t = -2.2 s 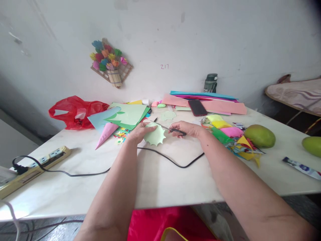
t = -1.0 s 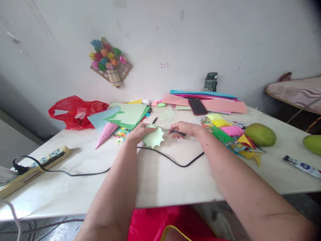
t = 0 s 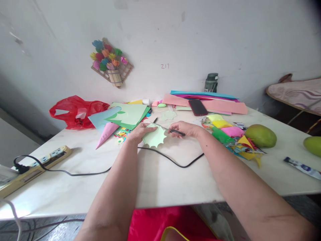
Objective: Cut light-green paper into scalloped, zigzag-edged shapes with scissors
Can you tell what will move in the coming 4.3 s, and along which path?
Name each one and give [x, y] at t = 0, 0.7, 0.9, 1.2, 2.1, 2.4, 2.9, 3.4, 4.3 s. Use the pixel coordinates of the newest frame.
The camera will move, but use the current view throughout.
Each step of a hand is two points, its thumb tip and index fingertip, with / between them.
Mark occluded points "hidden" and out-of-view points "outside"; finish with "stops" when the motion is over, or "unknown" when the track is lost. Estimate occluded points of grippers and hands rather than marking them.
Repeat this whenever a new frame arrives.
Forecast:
light-green scalloped paper cutout: [154, 136] [155, 137] [155, 137] [155, 137] [157, 137] [158, 137] [159, 136] stops

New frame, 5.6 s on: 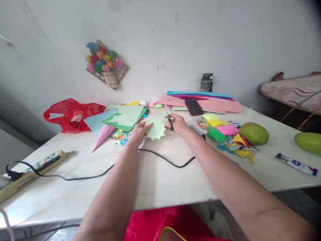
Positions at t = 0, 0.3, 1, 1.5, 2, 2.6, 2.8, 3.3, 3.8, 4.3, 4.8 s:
light-green scalloped paper cutout: [156, 129] [155, 130] [157, 121] [151, 118] stops
black-handled scissors: [169, 116] [174, 115] [170, 115] [173, 122] [170, 127] [167, 128] stops
left hand: [153, 124]/[153, 125] [153, 125]/[153, 126] [154, 125]/[153, 124] [150, 123]/[149, 121] [149, 123]/[148, 122] stops
right hand: [165, 125]/[165, 119] [169, 122]/[170, 116] [164, 122]/[166, 116] [168, 124]/[173, 126] [168, 132]/[174, 134] [167, 133]/[172, 134] [166, 133]/[172, 135] [166, 132]/[171, 134] [166, 133]/[172, 134] [166, 133]/[172, 133] [168, 131]/[172, 132]

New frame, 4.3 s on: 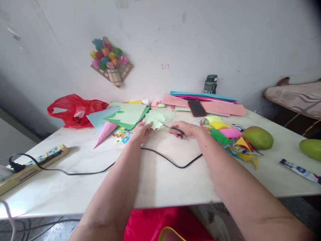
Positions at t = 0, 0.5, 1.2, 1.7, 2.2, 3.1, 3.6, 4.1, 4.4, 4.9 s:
light-green scalloped paper cutout: [154, 120] [154, 120] [154, 123] [153, 128] [153, 130] [154, 131] [155, 134] stops
left hand: [153, 123]/[151, 121] [152, 123]/[149, 123] [153, 129]/[151, 126] [149, 125]/[149, 125] [154, 129]/[155, 127] [154, 129]/[154, 129] [155, 129]/[156, 130] [157, 129]/[158, 130] stops
right hand: [169, 133]/[175, 134] [171, 131]/[175, 132] [171, 132]/[174, 133] [172, 136]/[172, 136] [171, 137]/[172, 136] [172, 134]/[170, 134] [171, 136]/[170, 135] stops

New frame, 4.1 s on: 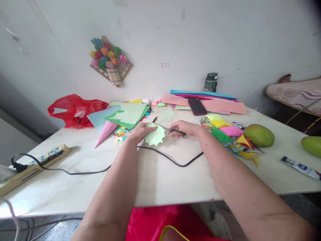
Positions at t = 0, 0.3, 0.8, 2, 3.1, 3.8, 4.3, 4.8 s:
light-green scalloped paper cutout: [154, 135] [155, 134] [156, 135] [158, 135] [161, 134] [161, 136] [163, 135] [159, 127]
black-handled scissors: [169, 129] [169, 129] [168, 129] [168, 128] [168, 127] [172, 118] [172, 117] [174, 115]
right hand: [170, 136]/[170, 135] [170, 136]/[170, 134] [170, 135]/[169, 135] [167, 134]/[170, 134] [164, 133]/[168, 132] [168, 126]/[170, 123] [168, 125]/[169, 120] [170, 123]/[171, 118]

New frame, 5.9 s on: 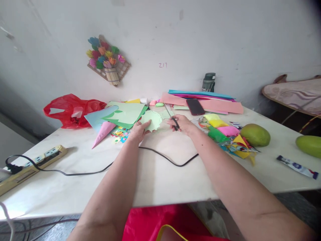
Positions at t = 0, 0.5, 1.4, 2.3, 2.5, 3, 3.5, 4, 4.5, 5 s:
light-green scalloped paper cutout: [151, 120] [150, 120] [150, 121] [151, 121] [151, 121] [151, 121] [151, 122] [153, 123] [152, 131] [151, 132]
black-handled scissors: [171, 117] [171, 123] [167, 125] [166, 125] [166, 125] [167, 124] [167, 123] [167, 123] [167, 128] [166, 128]
right hand: [165, 122]/[170, 121] [168, 127]/[173, 130] [165, 130]/[170, 131] [167, 130]/[170, 132] [167, 130]/[170, 131] [168, 130]/[171, 130] [167, 130]/[170, 130] [167, 129]/[170, 129] [167, 133]/[169, 133] [166, 135]/[166, 134]

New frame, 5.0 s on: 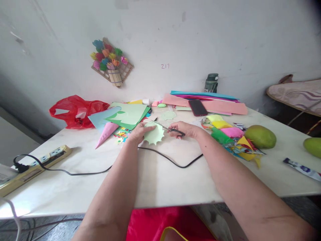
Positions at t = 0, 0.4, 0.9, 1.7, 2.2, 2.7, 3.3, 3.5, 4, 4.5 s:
light-green scalloped paper cutout: [154, 133] [156, 134] [156, 134] [158, 136] [159, 136] [159, 135] [159, 140] [159, 133] [156, 130] [158, 124]
black-handled scissors: [169, 129] [169, 128] [169, 128] [169, 130] [168, 129] [168, 127] [168, 121] [171, 118] [172, 117] [173, 115]
left hand: [156, 127]/[155, 127] [156, 127]/[156, 128] [156, 127]/[157, 128] [158, 127]/[158, 129] [158, 127]/[159, 128] [158, 126]/[158, 128] [163, 132]/[162, 130] [161, 130]/[161, 128] [158, 128]/[158, 126] [155, 126]/[156, 124]
right hand: [169, 136]/[168, 135] [170, 134]/[169, 135] [168, 134]/[169, 134] [170, 134]/[170, 135] [167, 134]/[170, 134] [166, 133]/[169, 133] [166, 130]/[166, 124] [167, 127]/[168, 120] [168, 125]/[170, 120] [167, 121]/[171, 115]

